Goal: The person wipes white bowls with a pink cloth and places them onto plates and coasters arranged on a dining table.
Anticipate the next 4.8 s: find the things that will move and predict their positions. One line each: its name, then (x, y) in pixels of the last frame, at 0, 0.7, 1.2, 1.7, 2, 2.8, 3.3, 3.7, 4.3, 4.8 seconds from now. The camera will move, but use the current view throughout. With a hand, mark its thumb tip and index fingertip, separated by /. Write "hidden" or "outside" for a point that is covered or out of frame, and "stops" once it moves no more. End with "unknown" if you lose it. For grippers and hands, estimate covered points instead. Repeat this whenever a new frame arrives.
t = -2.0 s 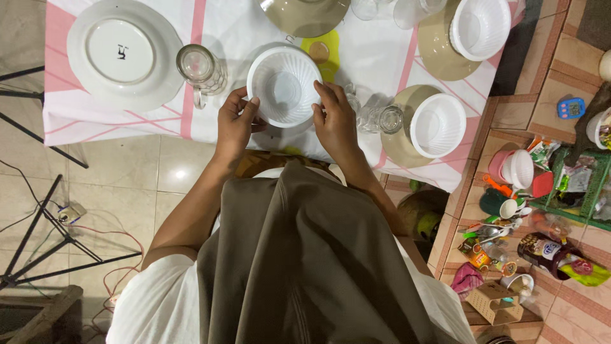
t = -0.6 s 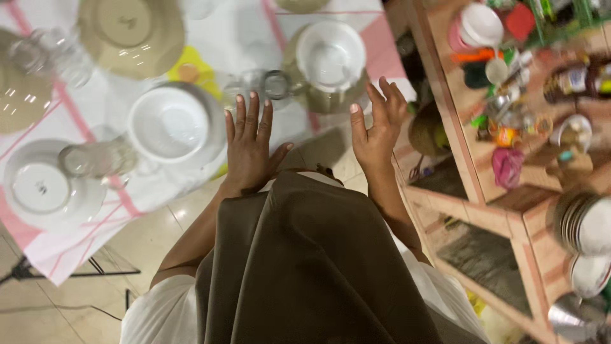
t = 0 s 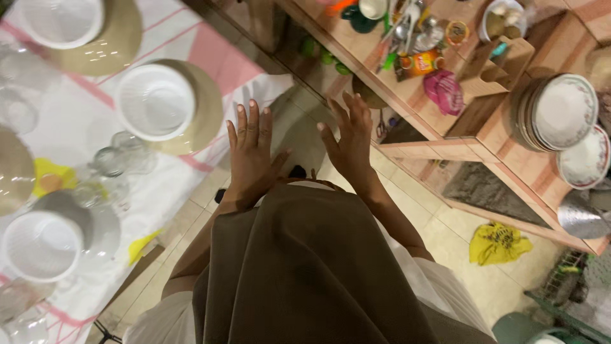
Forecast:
white ribbed plastic bowl: (345, 9) (345, 9) (345, 9) outside outside (384, 42) (385, 61) (384, 42) (404, 68) (400, 59)
pink cloth: (443, 92) (443, 92) (443, 92) (443, 92) (443, 92) (430, 123) (433, 90) (398, 57) (425, 27) (429, 63)
left hand: (289, 152)/(267, 110) (344, 99)/(332, 60) (340, 28)/(333, 6) (333, 14)/(333, 10) (334, 15)/(330, 4) (385, 25)/(386, 22) (391, 34)/(394, 35) (401, 16)/(410, 13) (407, 42)/(414, 42) (372, 28)/(401, 27)
right hand: (321, 126)/(332, 102) (362, 95)/(372, 73) (375, 45)/(378, 20) (382, 54)/(382, 36) (389, 42)/(390, 19) (440, 117)/(456, 100) (467, 87)/(488, 57) (443, 46)/(452, 22) (473, 10)/outside (462, 47)/(456, 43)

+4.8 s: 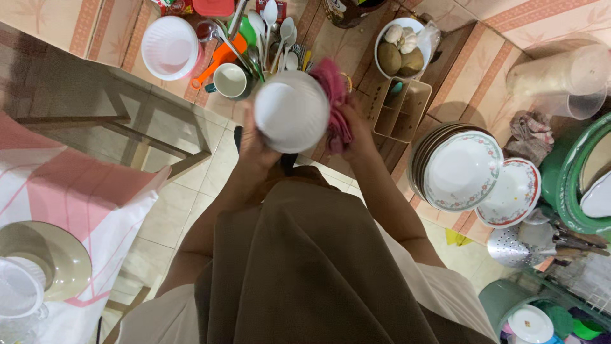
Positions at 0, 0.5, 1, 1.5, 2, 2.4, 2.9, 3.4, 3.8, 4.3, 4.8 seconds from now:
white ribbed plastic bowl: (291, 112) (288, 135) (279, 127) (263, 117) (216, 179) (145, 282) outside outside outside outside outside
pink cloth: (333, 98) (299, 121) (303, 132) (349, 126) (342, 148) stops
left hand: (237, 106)/(271, 94) (271, 122)/(278, 101) (291, 138)/(277, 98) (227, 115)/(253, 91) (182, 198)/(198, 150) (129, 309)/(138, 265) outside outside outside outside outside
right hand: (338, 103)/(336, 94) (303, 140)/(300, 122) (296, 142)/(289, 127) (349, 140)/(363, 121) (252, 155)/(247, 144) (183, 232)/(177, 222) (127, 292)/(121, 283) outside/(31, 338) outside outside outside

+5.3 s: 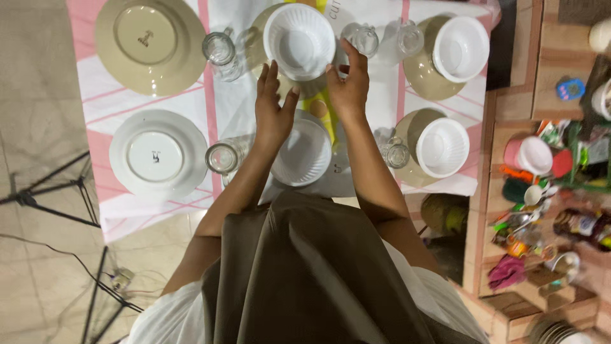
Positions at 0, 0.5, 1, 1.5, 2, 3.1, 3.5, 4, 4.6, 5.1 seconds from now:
white ribbed plastic bowl: (535, 156) (535, 156) (535, 156) (535, 156) (535, 156) (493, 148) (531, 148) (550, 262) (505, 261) (528, 282)
pink cloth: (506, 272) (506, 272) (506, 272) (506, 272) (506, 272) (468, 276) (461, 254) (497, 260) (503, 249) (474, 286)
left hand: (294, 92)/(272, 66) (335, 131)/(330, 87) (420, 218)/(446, 186) (464, 273)/(494, 248) (475, 272)/(502, 249) (463, 157)/(471, 152) (498, 157)/(504, 154) (513, 247)/(513, 239) (489, 247)/(488, 244) (520, 242)/(506, 244)
right hand: (330, 69)/(344, 43) (369, 126)/(399, 101) (442, 218)/(473, 210) (478, 271)/(507, 270) (484, 276)/(502, 270) (465, 271)/(480, 268) (470, 260)/(480, 264) (525, 281)/(545, 279) (532, 274)/(543, 271) (517, 275)/(514, 264)

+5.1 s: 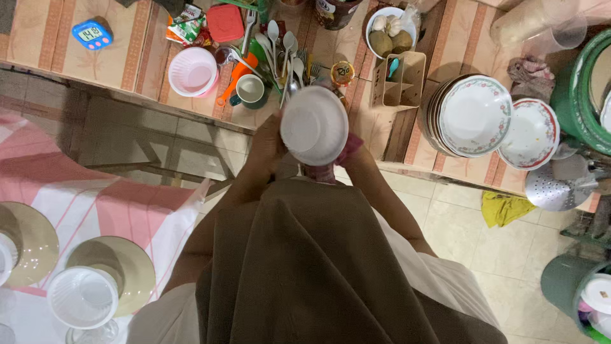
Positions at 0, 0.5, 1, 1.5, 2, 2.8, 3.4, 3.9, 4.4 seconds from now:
white ribbed plastic bowl: (314, 125) (289, 145) (279, 139) (252, 134) (213, 186) (124, 339) outside outside outside
pink cloth: (342, 155) (300, 131) (319, 163) (350, 126) stops
left hand: (273, 110)/(289, 114) (281, 125)/(286, 107) (283, 132)/(279, 108) (219, 121)/(243, 106) (175, 182)/(204, 148) outside/(141, 333) outside outside outside
right hand: (314, 124)/(311, 116) (289, 139)/(288, 123) (296, 156)/(285, 143) (347, 127)/(352, 117) (257, 149)/(258, 149) (143, 290)/(145, 284) outside outside outside

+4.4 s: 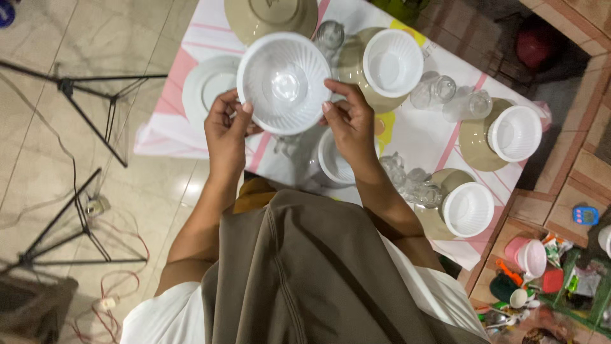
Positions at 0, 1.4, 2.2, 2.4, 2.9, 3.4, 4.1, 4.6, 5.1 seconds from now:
white ribbed plastic bowl: (284, 83) (262, 16) (262, 16) hidden hidden hidden hidden hidden hidden
white ribbed plastic bowl: (534, 258) (534, 258) (534, 258) (534, 258) (534, 258) (534, 258) (534, 258) (534, 258) (483, 200)
pink cloth: (453, 339) (453, 339) (453, 339) (453, 339) (453, 339) (453, 339) (453, 339) (425, 315) (420, 311)
left hand: (247, 103)/(246, 92) (228, 104)/(212, 77) (398, 288)/(431, 266) (407, 309)/(441, 286) (427, 326)/(458, 306) (443, 332)/(475, 315) (434, 335)/(462, 319) (431, 288)/(448, 274) (444, 199)/(458, 191)
right hand: (324, 104)/(325, 85) (306, 112)/(320, 81) (413, 303)/(438, 299) (421, 322)/(442, 321) (432, 338)/(454, 337) (445, 342)/(467, 343) (441, 341)/(458, 342) (426, 315)/(446, 325) (416, 315)/(441, 325)

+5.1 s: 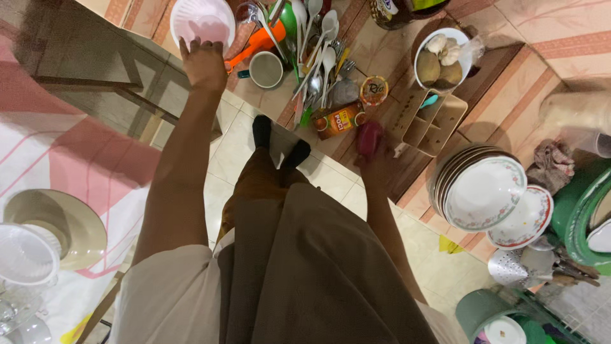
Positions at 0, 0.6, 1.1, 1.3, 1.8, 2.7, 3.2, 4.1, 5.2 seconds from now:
white ribbed plastic bowl: (202, 23) (215, 33) (241, 113) (215, 112) (230, 130) (229, 161) (243, 147) (262, 196) (105, 323)
pink cloth: (370, 140) (394, 131) (277, 93) (255, 121) (280, 78) (256, 140) (336, 154) (379, 140) (379, 140)
left hand: (222, 60)/(213, 37) (214, 52)/(210, 58) (227, 100)/(239, 89) (204, 102)/(216, 87) (229, 123)/(233, 112) (214, 140)/(247, 119) (255, 142)/(238, 106) (216, 190)/(249, 152) (102, 326)/(115, 296)
right hand: (359, 156)/(383, 134) (387, 144)/(402, 129) (276, 109)/(286, 91) (258, 138)/(265, 120) (277, 80)/(280, 67) (246, 157)/(248, 143) (336, 164)/(336, 152) (288, 166)/(283, 157) (148, 262)/(145, 252)

